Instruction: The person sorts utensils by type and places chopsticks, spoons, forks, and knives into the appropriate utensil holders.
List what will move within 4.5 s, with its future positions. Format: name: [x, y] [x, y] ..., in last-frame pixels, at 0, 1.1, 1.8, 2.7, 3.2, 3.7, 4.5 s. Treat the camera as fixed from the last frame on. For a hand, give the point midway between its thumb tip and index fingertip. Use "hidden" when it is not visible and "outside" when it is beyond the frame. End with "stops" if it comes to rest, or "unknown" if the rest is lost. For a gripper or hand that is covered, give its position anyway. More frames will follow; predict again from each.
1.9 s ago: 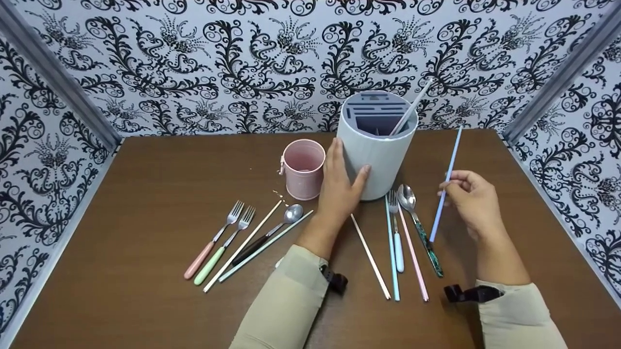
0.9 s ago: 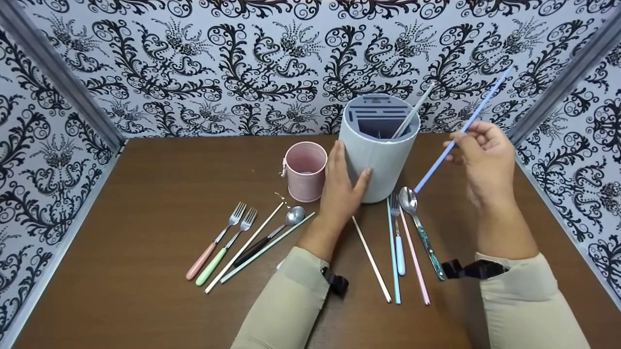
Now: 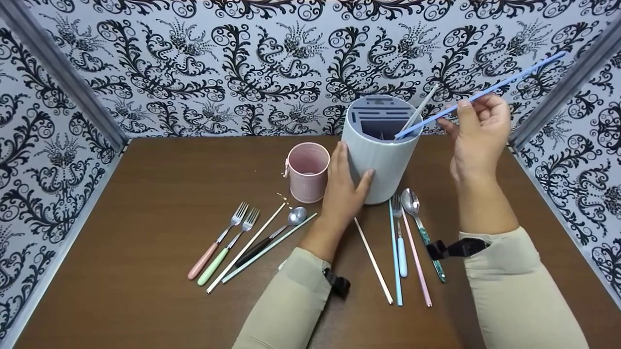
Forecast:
periwinkle blue chopstick: [480, 95] [445, 102] [429, 107] [403, 133] stops
right hand: [468, 100] [432, 114] [425, 118] [428, 124] [426, 136] [427, 156] [426, 178]

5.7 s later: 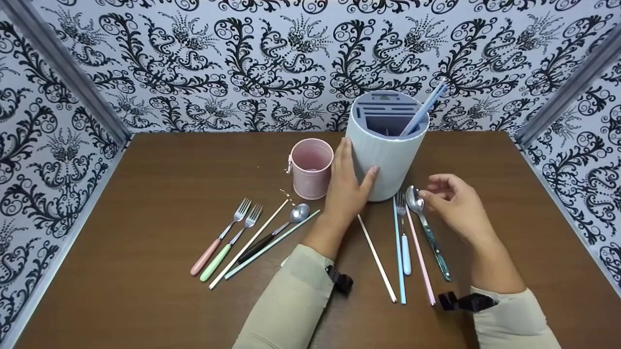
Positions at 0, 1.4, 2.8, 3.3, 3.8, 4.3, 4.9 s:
spoon with green marbled handle: [428, 233] [428, 233] [430, 232] [432, 224] [431, 212] [432, 205] [434, 175]
right hand: [426, 190] [424, 225] [429, 227] [429, 219] [429, 206] [429, 197] [438, 167]

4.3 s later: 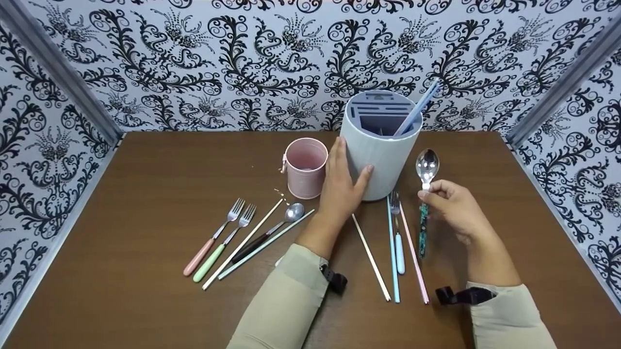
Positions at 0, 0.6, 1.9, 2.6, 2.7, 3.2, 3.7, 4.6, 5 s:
spoon with green marbled handle: [425, 205] [427, 174] [406, 90] [382, 115] [381, 117] [360, 123] stops
right hand: [423, 197] [431, 166] [409, 86] [377, 116] [375, 118] [363, 125] [369, 128] [404, 150] [406, 172]

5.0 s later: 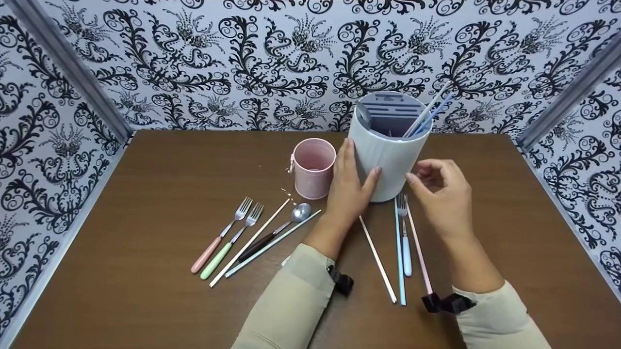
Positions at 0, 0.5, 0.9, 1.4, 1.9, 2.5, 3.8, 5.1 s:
pink chopstick: [418, 250] [418, 250] [418, 250] [418, 250] [418, 250] [419, 248] [423, 247] [428, 231]
right hand: [415, 174] [407, 195] [412, 201] [415, 212] [415, 224] [416, 238] [418, 236] [427, 215]

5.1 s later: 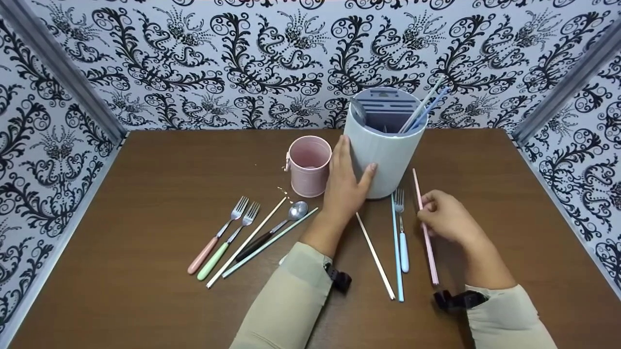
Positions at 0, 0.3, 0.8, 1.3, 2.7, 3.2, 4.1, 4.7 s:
pink chopstick: [425, 227] [426, 220] [428, 204] [456, 156] [461, 93] [440, 99] [406, 126] [406, 126]
right hand: [423, 211] [426, 205] [430, 191] [461, 147] [457, 94] [436, 103] [425, 114] [432, 118]

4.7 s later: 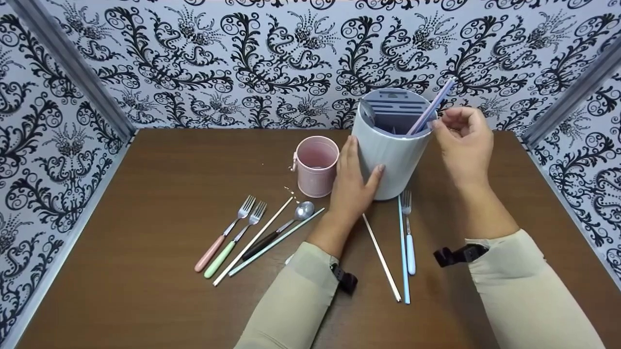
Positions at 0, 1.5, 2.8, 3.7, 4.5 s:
right hand: [442, 120] [433, 178] [424, 189] [412, 211] [409, 237]

